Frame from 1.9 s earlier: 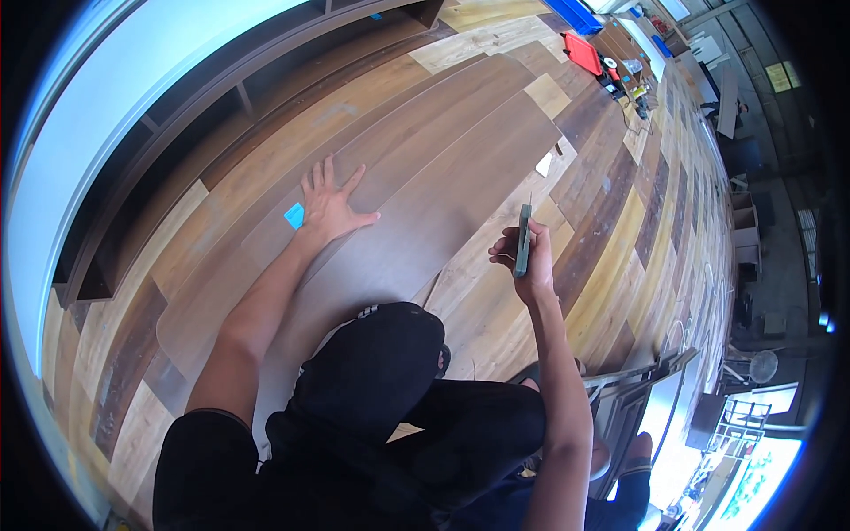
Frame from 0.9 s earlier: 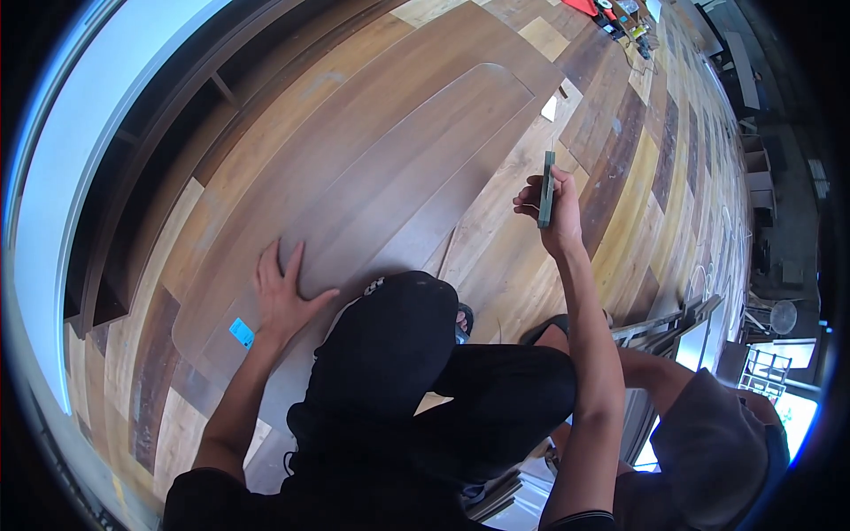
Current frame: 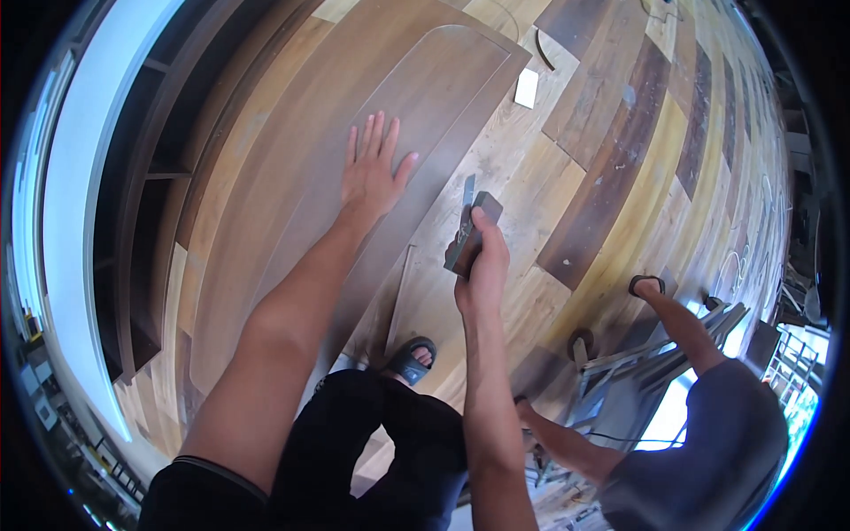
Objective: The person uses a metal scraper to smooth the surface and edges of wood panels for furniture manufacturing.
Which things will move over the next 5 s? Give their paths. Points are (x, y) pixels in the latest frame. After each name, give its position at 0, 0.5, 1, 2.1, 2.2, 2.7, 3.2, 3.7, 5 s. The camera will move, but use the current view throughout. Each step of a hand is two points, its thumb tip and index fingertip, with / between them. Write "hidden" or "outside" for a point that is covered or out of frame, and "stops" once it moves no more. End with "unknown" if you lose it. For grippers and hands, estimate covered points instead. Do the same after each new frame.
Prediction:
wood block scraper with metal blade: (471, 234) (429, 59) (428, 69) (430, 35) (424, 26) outside outside outside outside
brown wood panel with rounded corners: (356, 190) (364, 181) (357, 195) (403, 111) (394, 105) (362, 94) (371, 72) (353, 104) hidden
left hand: (414, 156)/(395, 118) (412, 167)/(400, 132) (417, 170)/(406, 142) (451, 92)/(419, 73) (450, 86)/(415, 66) (432, 53)/(393, 31) (435, 48)/(398, 24) outside unknown
right hand: (485, 214)/(471, 218) (429, 39)/(439, 57) (417, 59)/(432, 65) (419, 25)/(429, 31) (413, 13)/(427, 23) outside outside outside outside

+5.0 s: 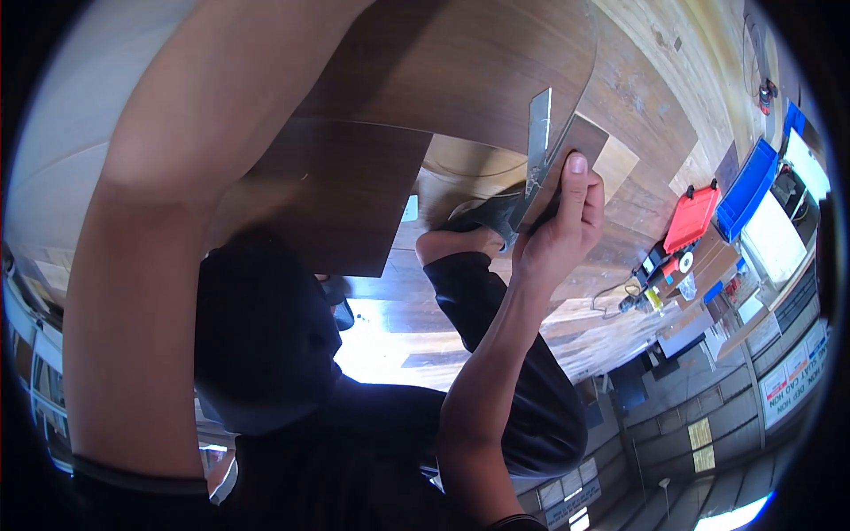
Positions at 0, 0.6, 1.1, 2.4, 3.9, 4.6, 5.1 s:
wood block scraper with metal blade: (558, 173) (552, 173) (559, 174) (576, 159) (599, 104) (598, 125) (594, 136)
right hand: (587, 162)/(565, 172) (579, 161)/(558, 176) (592, 164)/(567, 172) (611, 144)/(583, 143) (636, 85)/(600, 80) (633, 110)/(597, 103) (628, 117)/(594, 114)

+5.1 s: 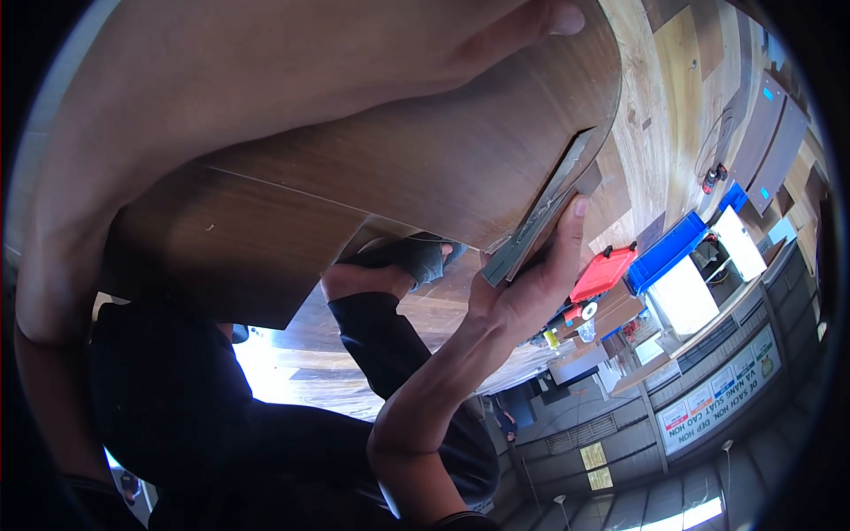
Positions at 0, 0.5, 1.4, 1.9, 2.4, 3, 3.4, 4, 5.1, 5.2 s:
wood block scraper with metal blade: (545, 215) (562, 204) (584, 176) (600, 160) (596, 136) (582, 139) (587, 114) (600, 104) (636, 60) (645, 67)
brown wood panel with rounded corners: hidden hidden hidden hidden (270, 117) (172, 55) (213, 115) (274, 91) outside outside
right hand: (589, 209)/(551, 191) (613, 191)/(572, 171) (628, 162)/(594, 157) (642, 140)/(608, 148) (629, 115)/(603, 127) (605, 121)/(585, 143) (603, 91)/(588, 99) (609, 85)/(601, 93) (650, 34)/(639, 48) (655, 37)/(647, 52)

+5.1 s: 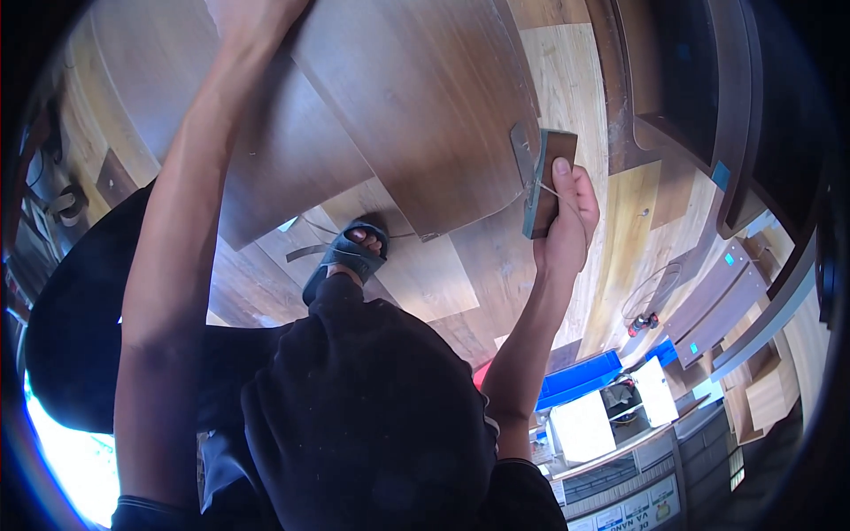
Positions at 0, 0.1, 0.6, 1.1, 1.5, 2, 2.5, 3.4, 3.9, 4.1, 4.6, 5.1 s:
wood block scraper with metal blade: (546, 179) (552, 186) (570, 170) (555, 176) (564, 168) (566, 160) (571, 145) (573, 116) (571, 101) (563, 84) (559, 56) (551, 29)
brown wood panel with rounded corners: (385, 66) (392, 67) (415, 72) (406, 36) (410, 35) (410, 39) (411, 37) (417, 30) (418, 22) (407, 16) outside outside
right hand: (564, 163)/(553, 172) (569, 167)/(559, 177) (587, 150)/(578, 163) (573, 154)/(562, 173) (578, 148)/(570, 168) (577, 141)/(569, 157) (579, 124)/(574, 140) (575, 89)/(573, 105) (572, 75)/(572, 93) (565, 58)/(566, 78) (559, 28)/(562, 52) outside/(555, 23)

